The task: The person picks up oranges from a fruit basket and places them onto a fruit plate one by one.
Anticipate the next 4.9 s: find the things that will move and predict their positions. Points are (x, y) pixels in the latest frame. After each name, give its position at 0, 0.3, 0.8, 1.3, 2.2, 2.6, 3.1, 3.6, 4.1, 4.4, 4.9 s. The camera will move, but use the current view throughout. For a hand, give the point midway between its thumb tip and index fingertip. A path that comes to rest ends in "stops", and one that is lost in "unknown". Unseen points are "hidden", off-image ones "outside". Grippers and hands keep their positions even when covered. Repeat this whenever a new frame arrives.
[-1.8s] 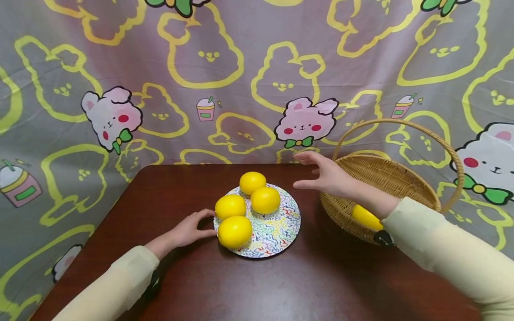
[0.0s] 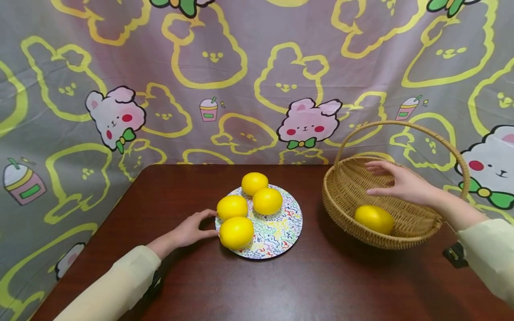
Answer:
yellow oval orange: (374, 219) (374, 219) (374, 219) (374, 219) (376, 221) (376, 221) (375, 206) (373, 196) (368, 187) (364, 185) (359, 184)
right hand: (367, 178) (370, 183) (369, 197) (366, 207) (368, 216) (367, 215) (367, 201) (366, 190) (361, 182) (357, 180) (351, 178)

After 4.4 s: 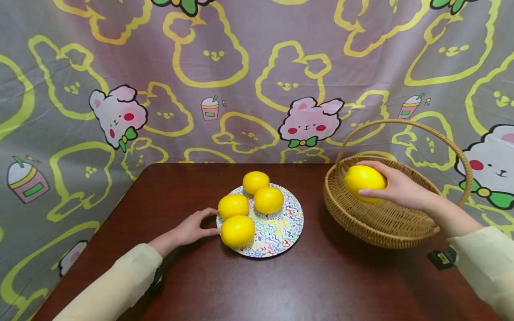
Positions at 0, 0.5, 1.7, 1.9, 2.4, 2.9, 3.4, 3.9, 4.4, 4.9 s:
yellow oval orange: (365, 184) (360, 183) (326, 191) (319, 195) (301, 204) (290, 210) (281, 217) (277, 223) (274, 225) (274, 227)
right hand: (359, 179) (353, 177) (319, 188) (312, 193) (292, 202) (282, 209) (274, 216) (270, 223) stops

